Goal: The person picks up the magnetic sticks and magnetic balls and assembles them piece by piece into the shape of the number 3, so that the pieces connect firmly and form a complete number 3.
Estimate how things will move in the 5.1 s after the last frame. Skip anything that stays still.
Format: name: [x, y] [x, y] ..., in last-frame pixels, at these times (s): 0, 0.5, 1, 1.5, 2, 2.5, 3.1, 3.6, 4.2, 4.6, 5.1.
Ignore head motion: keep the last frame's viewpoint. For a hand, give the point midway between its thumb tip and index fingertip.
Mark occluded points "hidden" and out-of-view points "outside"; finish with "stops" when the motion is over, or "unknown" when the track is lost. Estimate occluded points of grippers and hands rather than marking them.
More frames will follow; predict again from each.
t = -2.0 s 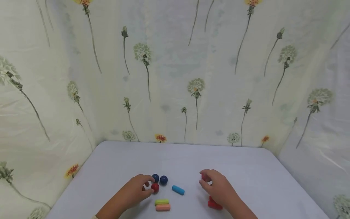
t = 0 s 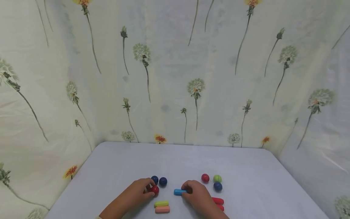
red magnetic ball: [155, 191] [157, 192] [165, 193] [171, 192] stops
dark blue magnetic ball: [218, 187] [218, 187] [218, 187] [218, 187] [218, 187] [218, 187] [218, 187] [218, 187] [213, 189] [209, 189] [197, 189]
left hand: [163, 188] [165, 189] [173, 190] [178, 189] stops
right hand: [188, 189] [188, 189] [188, 189] [188, 190] [188, 189] [203, 181] [221, 181] [221, 184] [217, 186] [212, 186] [201, 186]

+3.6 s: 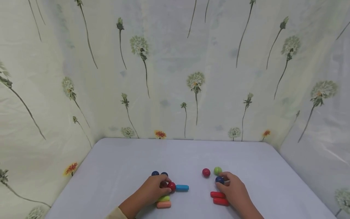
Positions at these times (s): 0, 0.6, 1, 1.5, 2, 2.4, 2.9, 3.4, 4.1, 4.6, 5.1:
dark blue magnetic ball: [219, 181] [215, 183] [210, 183] [198, 183] [193, 186] [194, 187] stops
right hand: [222, 178] [218, 180] [213, 181] [202, 181] [196, 184] [198, 186] [198, 185] [215, 183] [225, 191] [226, 193] [225, 190]

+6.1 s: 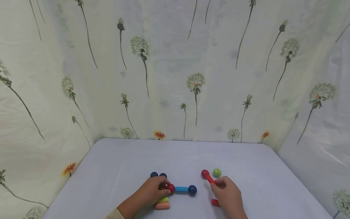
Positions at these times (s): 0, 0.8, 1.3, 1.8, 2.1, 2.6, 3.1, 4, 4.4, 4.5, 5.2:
red magnetic stick: [211, 180] [196, 174] [190, 175] [189, 178] [189, 178] [190, 177] [192, 177] [192, 178] stops
right hand: [218, 182] [204, 175] [199, 177] [197, 180] [197, 179] [196, 178] [198, 174] [199, 175] [202, 174] [206, 171] [209, 171]

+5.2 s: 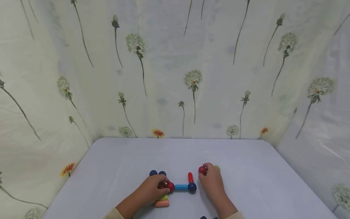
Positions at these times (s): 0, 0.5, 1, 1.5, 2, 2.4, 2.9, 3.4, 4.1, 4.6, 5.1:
red magnetic ball: [203, 170] [200, 171] [197, 172] [197, 173] [198, 173] [197, 173] [197, 172] [196, 170] [191, 170] stops
left hand: [178, 186] [177, 185] [179, 182] [188, 183] [192, 186] stops
right hand: [208, 168] [205, 168] [203, 169] [203, 169] [203, 170] [202, 169] [202, 169] [202, 166] [198, 166] [199, 165] [204, 171]

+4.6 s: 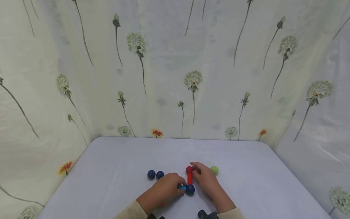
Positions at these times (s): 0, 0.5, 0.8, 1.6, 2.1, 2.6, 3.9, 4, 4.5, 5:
red magnetic stick: hidden [214, 199] [214, 199] [217, 199] [216, 196] [207, 184] [190, 157] stops
right hand: [197, 165] [202, 172] [209, 183] [224, 198] [222, 196] [213, 186] [196, 158] stops

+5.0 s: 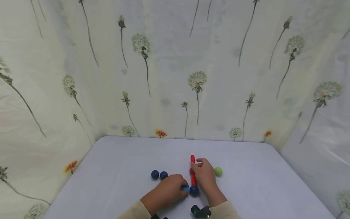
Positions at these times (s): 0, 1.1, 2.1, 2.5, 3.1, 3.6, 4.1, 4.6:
green magnetic ball: [218, 172] [218, 172] [218, 170] [213, 170] [200, 156] [193, 149] [193, 153] [193, 157]
right hand: [200, 160] [221, 163] [221, 168] [216, 167] [204, 154] [197, 148] [199, 150] [200, 154]

